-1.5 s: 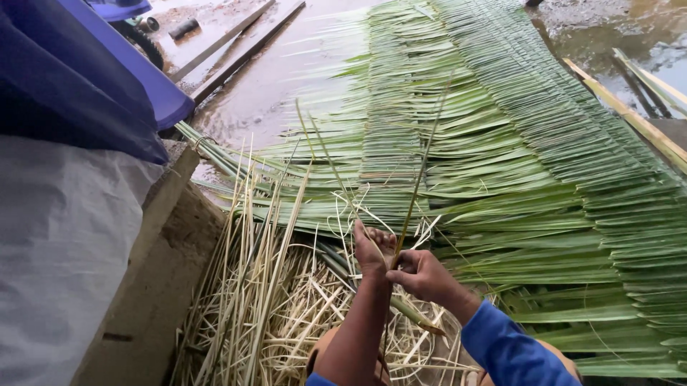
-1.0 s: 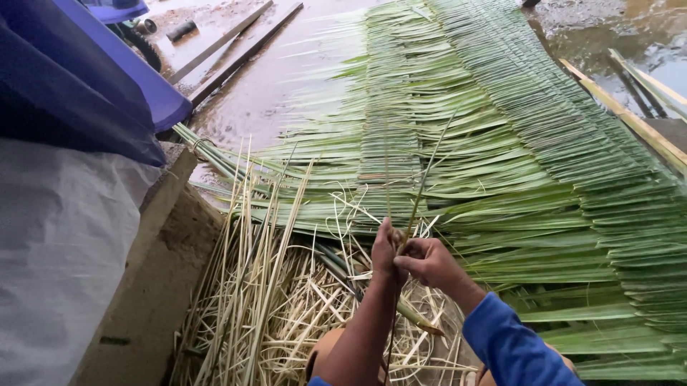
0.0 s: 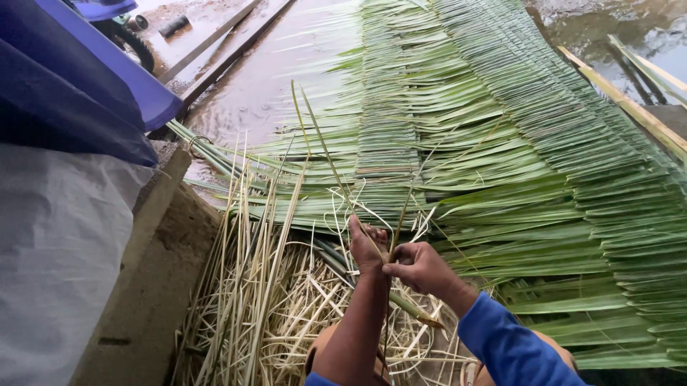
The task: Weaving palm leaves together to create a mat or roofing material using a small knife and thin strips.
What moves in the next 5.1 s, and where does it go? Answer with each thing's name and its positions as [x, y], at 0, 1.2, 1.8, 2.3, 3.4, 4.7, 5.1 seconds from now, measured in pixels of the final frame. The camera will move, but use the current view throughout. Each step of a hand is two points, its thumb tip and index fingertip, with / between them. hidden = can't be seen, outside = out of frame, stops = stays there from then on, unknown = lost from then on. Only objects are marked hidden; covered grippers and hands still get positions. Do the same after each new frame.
long thin green split strip: [388, 259] [397, 254] [401, 245] [413, 228] [406, 240] [398, 255] [393, 261]
left hand: [349, 217]/[366, 234] [384, 209]/[387, 234] [391, 210]/[390, 240] [414, 217]/[413, 235] [412, 231]/[409, 230] [386, 212]/[393, 233] [369, 214]/[378, 235]
right hand: [387, 268]/[391, 264] [400, 261]/[403, 256] [436, 211]/[432, 197] [414, 227]/[420, 224] [465, 200]/[459, 197] [395, 267]/[401, 262] [392, 273]/[395, 267]

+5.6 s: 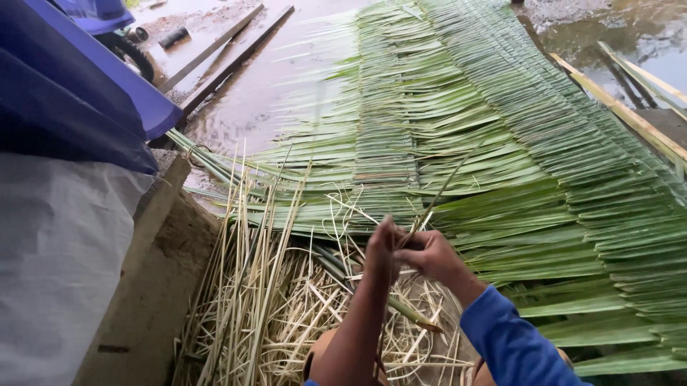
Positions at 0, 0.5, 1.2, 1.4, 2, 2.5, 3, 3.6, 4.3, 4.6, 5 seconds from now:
long thin green split strip: [396, 248] [392, 250] [392, 251] [391, 247] [381, 270] [390, 250] [385, 272] [393, 250] [369, 218] [345, 246] [346, 260]
left hand: [366, 214]/[379, 237] [370, 220]/[381, 239] [369, 210]/[382, 234] [380, 217]/[388, 243] [344, 224]/[358, 241] [364, 218]/[378, 239] [350, 230]/[364, 248] [376, 219]/[384, 242] [372, 203]/[367, 220] [341, 227]/[351, 251] [338, 232]/[345, 256]
right hand: [395, 258]/[398, 253] [388, 260]/[390, 255] [383, 268]/[387, 263] [383, 266]/[387, 262] [376, 284]/[380, 276] [387, 261]/[390, 257] [383, 281]/[389, 278] [392, 261]/[397, 258] [352, 248]/[354, 237] [342, 266]/[343, 260] [350, 275]/[351, 268]

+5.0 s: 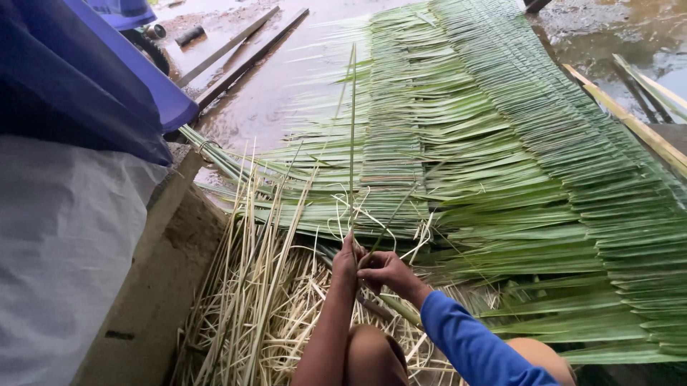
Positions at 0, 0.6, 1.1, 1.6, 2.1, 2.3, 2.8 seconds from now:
long thin green split strip: [356, 261] [355, 260] [355, 281] [357, 267] [354, 273] [350, 290] [353, 293]
left hand: [349, 233]/[355, 256] [351, 234]/[363, 252] [331, 248]/[336, 263] [336, 248]/[346, 260] [324, 255]/[328, 265] [315, 256]/[322, 264] [331, 270]/[339, 280]
right hand: [360, 275]/[361, 268] [356, 292]/[348, 286] [359, 292]/[360, 287] [356, 277]/[356, 273] [353, 290]/[351, 282] [351, 304]/[351, 297] [352, 307]/[350, 300]

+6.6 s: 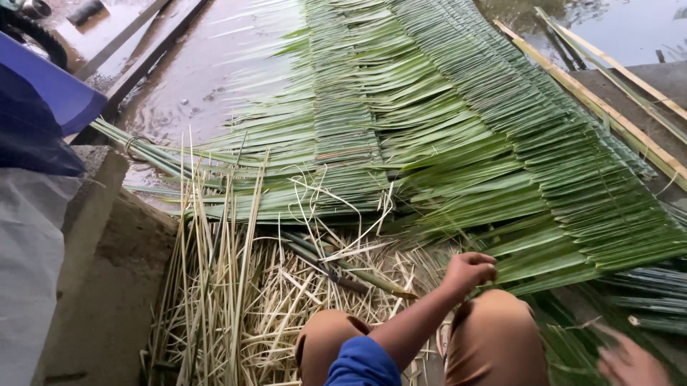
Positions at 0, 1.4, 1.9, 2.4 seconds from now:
left hand: [492, 268]/[494, 262] [502, 283]/[504, 286] [493, 291]/[491, 287] [459, 289]/[462, 290]

